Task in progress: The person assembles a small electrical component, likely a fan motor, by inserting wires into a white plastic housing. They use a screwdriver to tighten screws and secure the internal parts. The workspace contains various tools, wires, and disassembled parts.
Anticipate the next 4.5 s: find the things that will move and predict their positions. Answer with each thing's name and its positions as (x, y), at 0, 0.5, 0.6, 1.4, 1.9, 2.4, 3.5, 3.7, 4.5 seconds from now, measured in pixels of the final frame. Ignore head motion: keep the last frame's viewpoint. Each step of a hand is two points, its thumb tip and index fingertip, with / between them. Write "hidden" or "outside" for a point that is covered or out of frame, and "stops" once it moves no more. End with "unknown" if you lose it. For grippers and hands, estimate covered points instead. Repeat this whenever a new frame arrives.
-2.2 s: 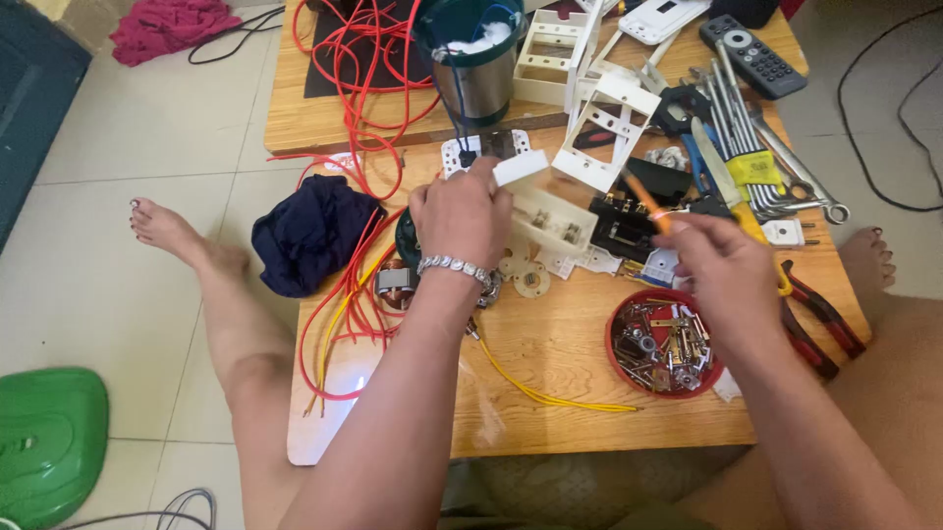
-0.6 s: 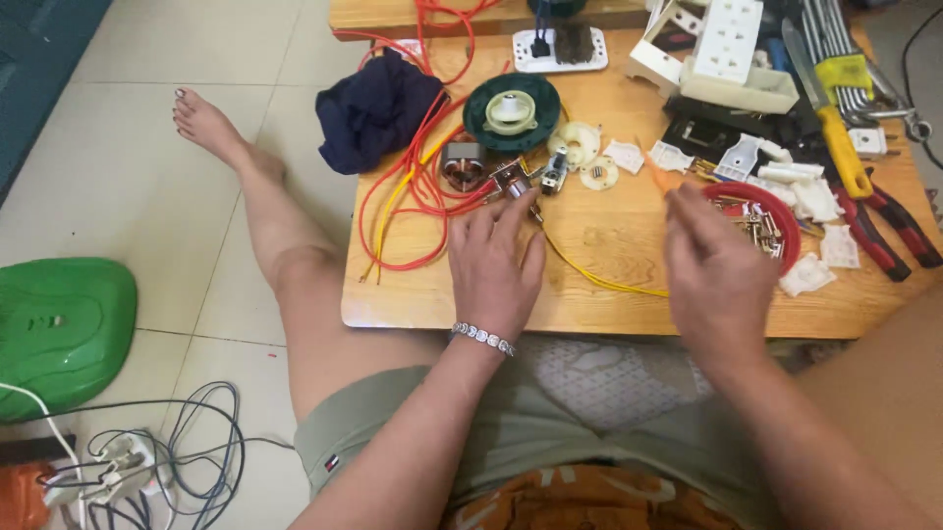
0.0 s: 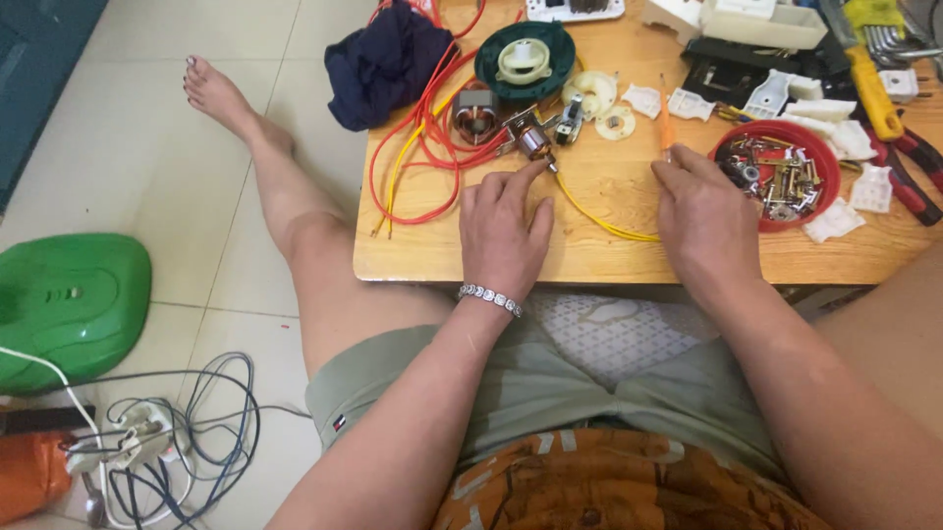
white round gear carrier with holes: (523, 57) (523, 57) (523, 57) (523, 57) (523, 57) (506, 71) (552, 193) (562, 207) (578, 203)
flat cream plastic ring: (614, 122) (614, 122) (614, 122) (614, 122) (590, 149) stops
small black and metal switch: (569, 121) (553, 137) (555, 136) (545, 139) stops
left hand: (548, 207)/(544, 164) (558, 180)/(541, 140) (555, 175)/(544, 131) (543, 185)/(535, 152) (528, 125)/(514, 94) (494, 90)/(492, 54) (575, 204)/(547, 179) (581, 224)/(565, 185) (593, 224)/(569, 180)
right hand: (671, 193)/(655, 171) (634, 206)/(634, 178) (629, 206)/(627, 179) (589, 162)/(596, 142) (597, 173)/(594, 154) (604, 147)/(605, 145) (608, 150)/(608, 155) (601, 153)/(602, 155) (638, 191)/(630, 187)

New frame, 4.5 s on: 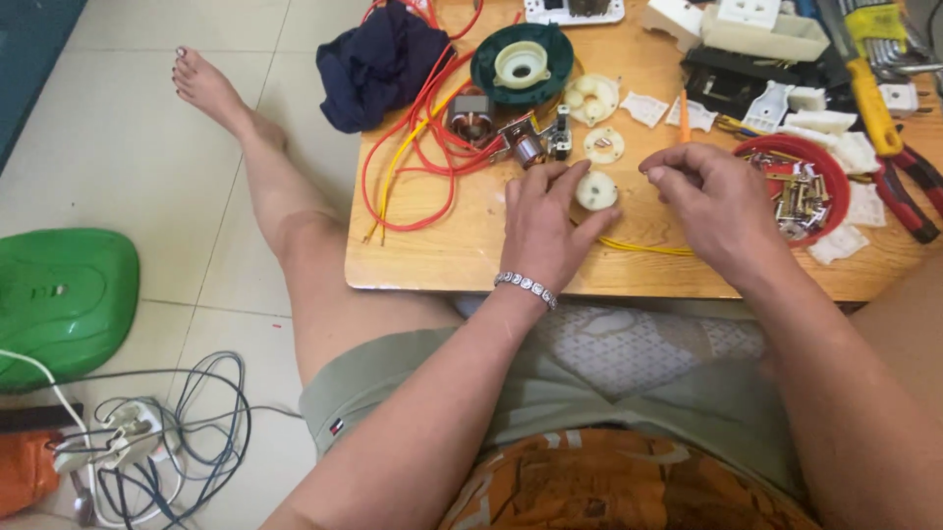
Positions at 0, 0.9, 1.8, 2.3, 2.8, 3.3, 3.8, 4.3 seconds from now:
left hand: (612, 213)/(586, 166) (615, 215)/(598, 172) (615, 212)/(598, 170) (613, 211)/(597, 168) (620, 217)/(599, 170) (617, 211)/(595, 170) (615, 213)/(597, 171) (626, 219)/(598, 183)
right hand: (662, 178)/(652, 174) (641, 182)/(646, 184) (632, 185)/(642, 184) (653, 155)/(652, 149) (610, 138)/(610, 132) (611, 135)/(618, 138) (643, 128)/(645, 128) (655, 183)/(645, 169)

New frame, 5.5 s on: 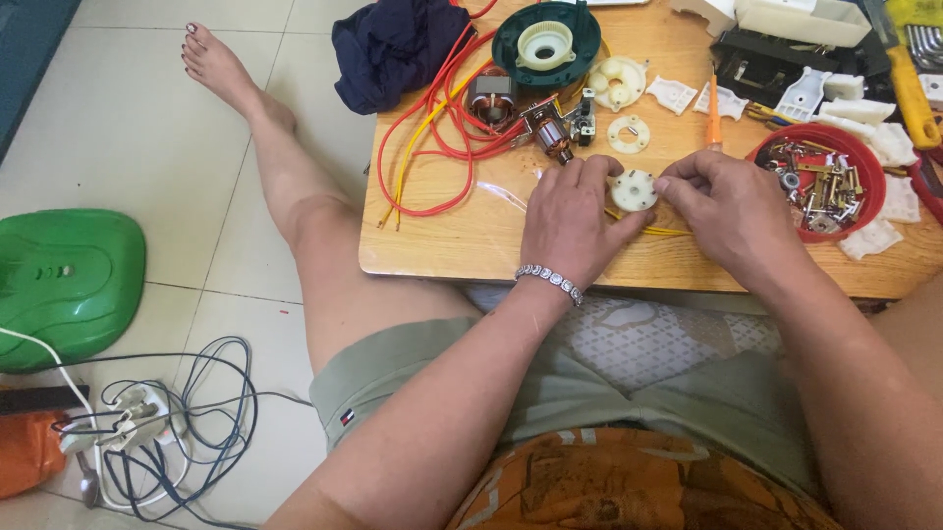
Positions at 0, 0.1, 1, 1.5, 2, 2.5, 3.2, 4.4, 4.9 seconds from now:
left hand: (644, 215)/(612, 173) (646, 213)/(612, 175) (640, 208)/(611, 183) (634, 204)/(609, 173) (643, 205)/(621, 155) (656, 213)/(622, 175) stops
right hand: (665, 187)/(674, 189) (665, 186)/(677, 190) (671, 184)/(674, 186) (694, 193)/(686, 182) (695, 207)/(716, 209) (682, 168)/(682, 157) (658, 173)/(653, 167) (649, 177)/(646, 168) (660, 134)/(658, 128)

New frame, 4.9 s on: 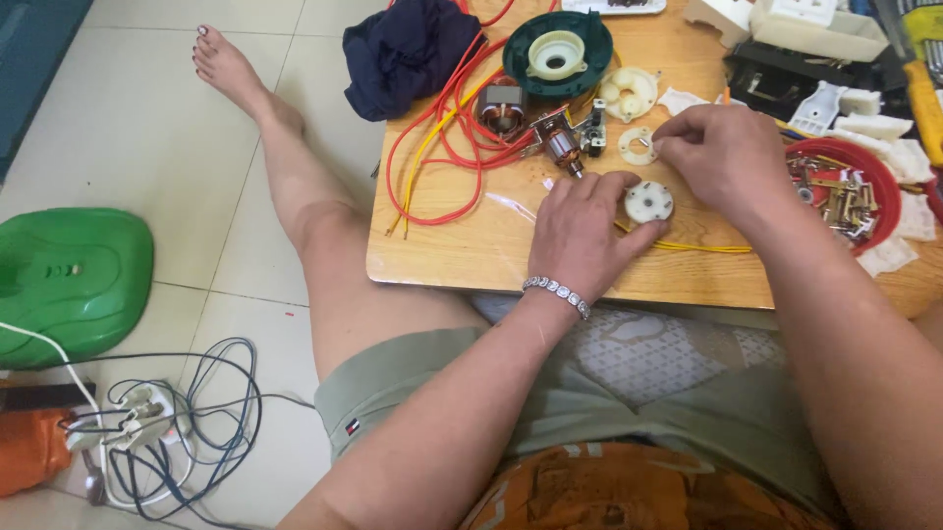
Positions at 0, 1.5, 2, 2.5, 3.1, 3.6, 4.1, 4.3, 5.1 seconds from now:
right hand: (668, 148)/(666, 142) (712, 212)/(698, 201) (669, 221)/(661, 201) (662, 210)/(658, 186) (657, 210)/(656, 191) (699, 198)/(698, 191) (684, 199)/(668, 197) (673, 187)/(666, 202) (649, 216)/(661, 201)

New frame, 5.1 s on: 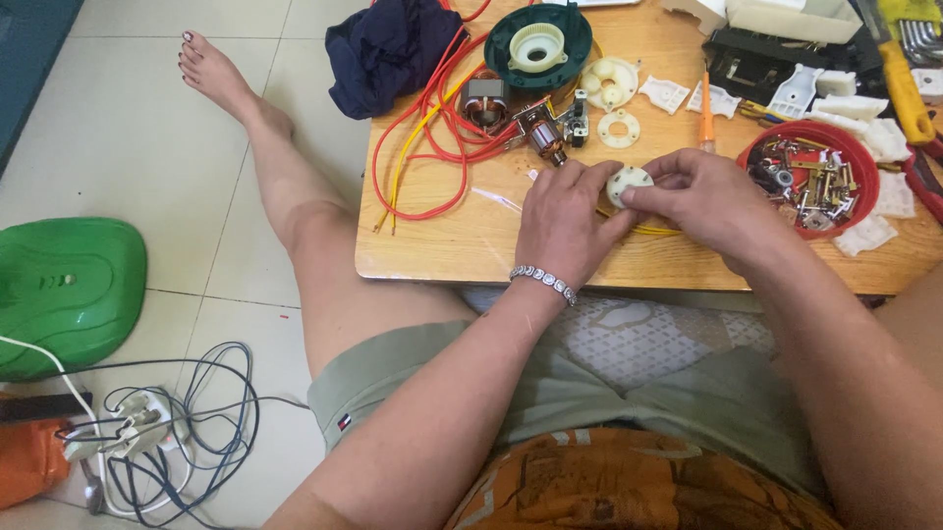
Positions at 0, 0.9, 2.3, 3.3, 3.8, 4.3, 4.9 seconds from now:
small cream gear: hidden hidden (643, 126) (640, 131) (652, 174) (647, 173) (640, 174)
cream round plate with gears: (610, 82) (610, 82) (634, 110) (635, 119) stops
right hand: (631, 201)/(644, 186) (671, 175)/(664, 179) (652, 134)/(670, 125) (648, 135)/(649, 124) (664, 168)/(658, 171) (659, 166)/(658, 172) (652, 170)/(650, 173)

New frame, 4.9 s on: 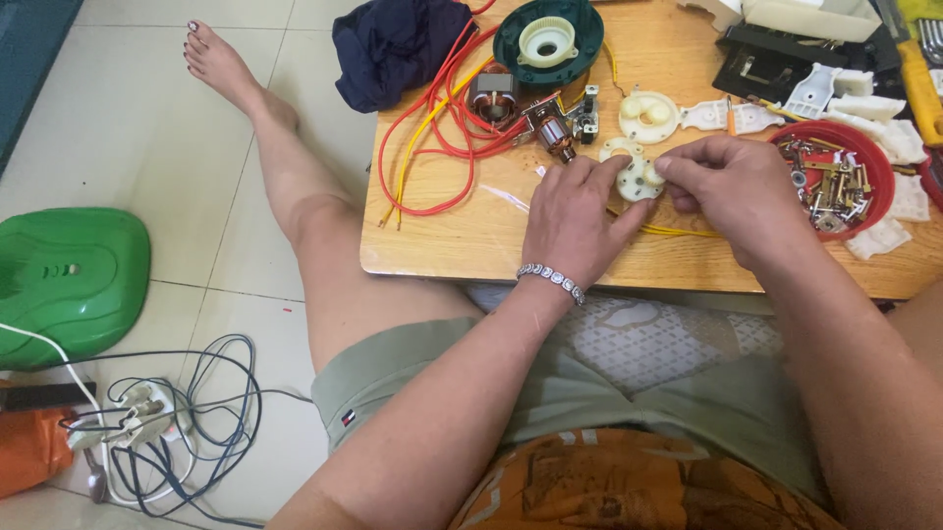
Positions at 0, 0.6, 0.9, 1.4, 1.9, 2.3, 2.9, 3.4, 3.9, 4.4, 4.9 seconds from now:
small cream gear: (653, 172) (659, 172) (663, 170) (659, 175) (663, 172) (657, 174) (674, 164) (660, 170) stops
left hand: (644, 202)/(620, 157) (645, 202)/(623, 157) (646, 203)/(624, 158) (647, 202)/(622, 157) (645, 204)/(623, 160) (643, 204)/(622, 159) (646, 203)/(621, 159) (652, 206)/(621, 164) (649, 206)/(621, 163) (664, 213)/(616, 162) (650, 209)/(626, 163)
right hand: (665, 169)/(663, 172) (673, 164)/(669, 168) (674, 162)/(674, 170) (669, 168)/(668, 172) (677, 159)/(672, 167) (670, 167)/(669, 173) (689, 150)/(680, 151) (672, 159)/(665, 166) (669, 162)/(665, 170) (679, 146)/(666, 158) (663, 131)/(675, 111)

